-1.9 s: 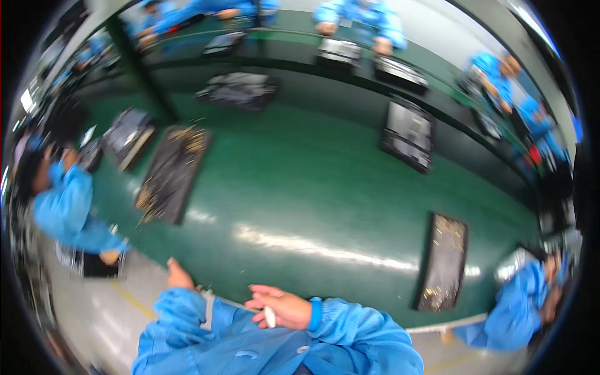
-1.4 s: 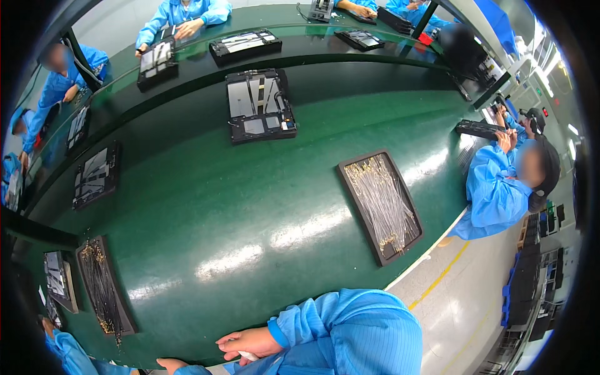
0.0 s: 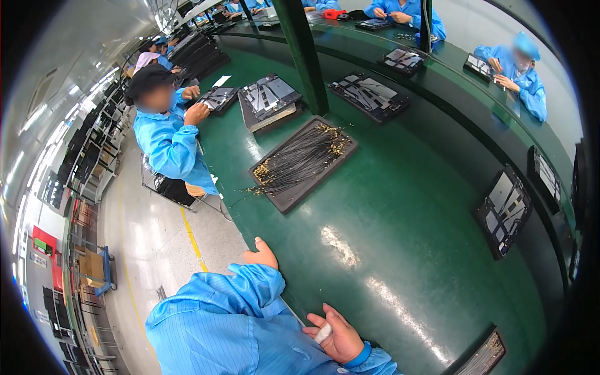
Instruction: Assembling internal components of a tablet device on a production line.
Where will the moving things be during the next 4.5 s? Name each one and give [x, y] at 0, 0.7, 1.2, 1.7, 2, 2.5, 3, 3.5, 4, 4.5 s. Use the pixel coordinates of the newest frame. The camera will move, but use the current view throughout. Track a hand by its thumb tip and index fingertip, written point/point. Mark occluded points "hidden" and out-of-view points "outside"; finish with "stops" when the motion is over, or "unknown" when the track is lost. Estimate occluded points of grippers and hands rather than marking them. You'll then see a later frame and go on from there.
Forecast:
white pen-shaped pressing tool: [322, 334] [325, 335] [379, 272] [465, 233] [458, 232] [361, 327] [313, 337] [328, 345] [334, 349] [335, 347]
open tablet chassis on foam tray: [502, 211] [502, 211] [502, 211] [487, 183] [487, 182] [425, 267] [381, 324] [397, 302] stops
foam tray of black cables: [304, 163] [304, 163] [304, 163] [304, 163] [304, 163] [304, 163] [304, 163] [302, 163] [316, 204] [316, 204]
right hand: [330, 313]/[321, 307] [335, 314]/[326, 305] [404, 245]/[393, 243] [490, 226]/[479, 222] [484, 216]/[472, 218] [394, 304]/[374, 304] [302, 334]/[301, 323] [327, 319]/[318, 316] [336, 324]/[329, 319] [339, 322]/[332, 318]

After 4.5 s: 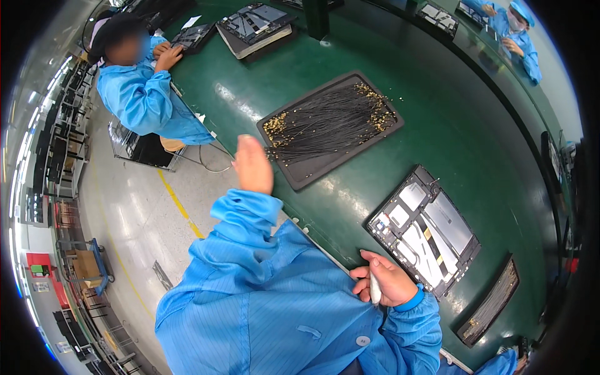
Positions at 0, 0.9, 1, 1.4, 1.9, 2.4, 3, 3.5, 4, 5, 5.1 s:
white pen-shaped pressing tool: [375, 288] [371, 288] [370, 288] [368, 287] [391, 285] [411, 285] [431, 283] [427, 254] [418, 247] [428, 244] [429, 243]
thin black antenna cable: hidden [333, 147] [332, 145] [343, 186] [355, 246] [338, 274] [327, 206] [333, 197] [331, 199] [351, 206] [351, 206]
left hand: [246, 135]/[249, 143] [312, 146]/[291, 129] [294, 140]/[271, 125] [371, 157]/[370, 144] [372, 250]/[385, 242] [356, 275]/[365, 267] [396, 244]/[405, 241] [391, 240]/[401, 236] [390, 238]/[396, 235] [384, 256]/[383, 252] [381, 248]/[379, 250]
right hand: [375, 259]/[361, 256] [372, 259]/[357, 252] [373, 258]/[357, 252] [372, 257]/[354, 250] [406, 257]/[387, 250] [372, 288]/[360, 292] [453, 259]/[439, 254] [445, 255]/[448, 243] [433, 248]/[438, 239] [456, 240]/[451, 230] [454, 238]/[448, 228]

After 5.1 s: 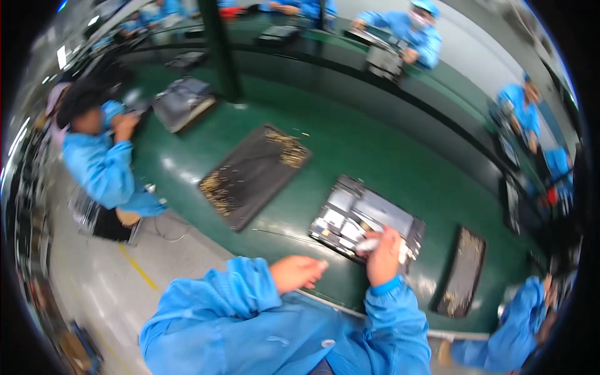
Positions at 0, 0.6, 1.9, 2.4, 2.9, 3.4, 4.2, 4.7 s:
white pen-shaped pressing tool: [367, 245] [363, 242] hidden hidden hidden hidden [431, 342] [427, 343]
thin black antenna cable: [292, 236] [292, 236] [334, 247] [376, 218] stops
left hand: [323, 261]/[324, 264] [306, 260]/[305, 249] [320, 260]/[323, 254] [322, 246]/[332, 256] [327, 248]/[336, 259] [317, 243]/[326, 254] [319, 247]/[326, 256] [319, 248]/[325, 255]
right hand: [389, 232]/[383, 227] [387, 229]/[378, 223] [337, 230]/[336, 227] [460, 289]/[460, 290] [454, 311]/[457, 316] [450, 315]/[438, 320] [452, 314]/[441, 319] [450, 312]/[442, 316]

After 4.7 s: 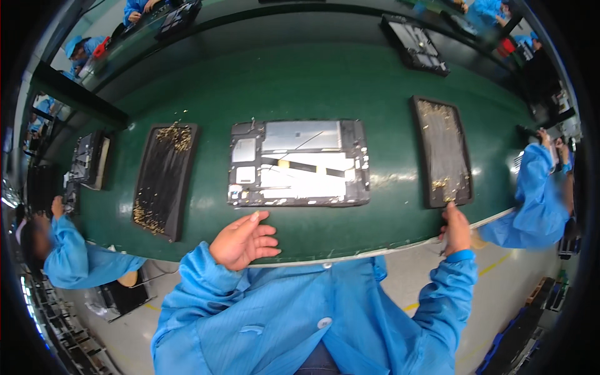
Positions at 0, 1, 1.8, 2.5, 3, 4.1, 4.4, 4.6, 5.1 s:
white pen-shaped pressing tool: [443, 246] hidden [347, 196] [344, 197] [343, 198] [343, 197] [343, 198] [342, 196] [332, 202]
thin gray antenna cable: [449, 195] [326, 262] [250, 187] [250, 190] [253, 191] [253, 192] stops
left hand: [254, 215]/[269, 215] [318, 271]/[322, 255] [314, 207]/[313, 199] stops
right hand: [451, 203]/[445, 208] [346, 259]/[345, 259] [361, 185]/[358, 177] [357, 190]/[356, 181] [355, 190]/[355, 182] [357, 190]/[355, 182] [355, 191]/[354, 182] [353, 189]/[352, 182] [316, 198]/[321, 195]

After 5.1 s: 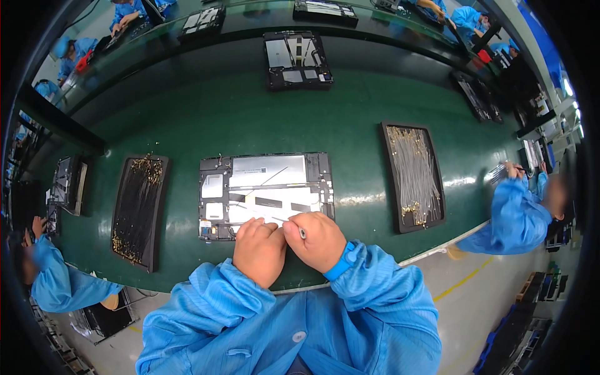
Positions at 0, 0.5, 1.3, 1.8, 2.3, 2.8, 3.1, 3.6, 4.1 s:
white pen-shaped pressing tool: [303, 233] [357, 250] [232, 125] [265, 126] [264, 114] [256, 112] [267, 212] hidden hidden
open tablet chassis on foam tray: [266, 195] [266, 195] [200, 85] [160, 69] stops
open tablet chassis on foam tray: [296, 61] [296, 61] [296, 61] [296, 61] [242, 50] [240, 56] [240, 125] [265, 207] [278, 195]
left hand: [283, 239]/[284, 232] [200, 222]/[192, 212] [198, 213]/[195, 207] [201, 218]/[197, 214] [208, 219]/[202, 214] [209, 214]/[204, 210] [199, 202]/[197, 198] [197, 216]/[188, 193] [141, 195]/[137, 195]
right hand: [287, 230]/[292, 227] [347, 220]/[349, 214] [211, 81]/[217, 103] [271, 90]/[285, 105] [270, 81]/[272, 92] [266, 77]/[258, 91] [266, 166]/[257, 178] [231, 288]/[232, 291] [233, 294]/[239, 292]

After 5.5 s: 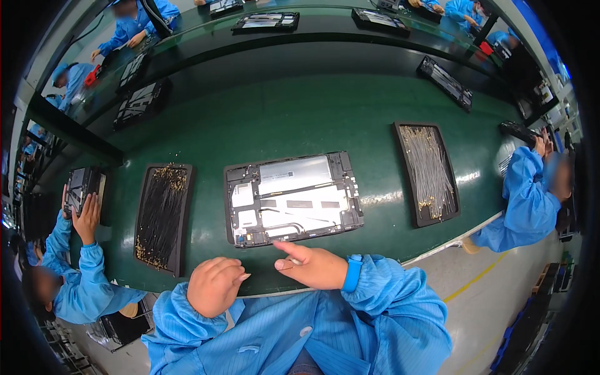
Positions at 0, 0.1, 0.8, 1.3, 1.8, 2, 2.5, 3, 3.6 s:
white pen-shaped pressing tool: [294, 262] [288, 268] [308, 281] [322, 289] [316, 240] [299, 230] [293, 230] [291, 229] [290, 237]
thin black antenna cable: hidden hidden [246, 285] [221, 272] [218, 258] [218, 258] [220, 261] [220, 260] [225, 257]
left hand: [244, 277]/[241, 270] [244, 278]/[241, 272] [247, 285]/[245, 277] [279, 282]/[279, 271] [269, 246]/[269, 239] [269, 246]/[268, 238] [271, 245]/[269, 239] [271, 246]/[268, 239] [269, 250]/[268, 238]
right hand: [280, 266]/[274, 252] [280, 270]/[273, 254] [296, 282]/[294, 282] [290, 274]/[289, 281] [305, 216]/[303, 210] [310, 209]/[307, 198] [301, 219]/[302, 208] [299, 220]/[300, 208] [270, 236]/[275, 230]

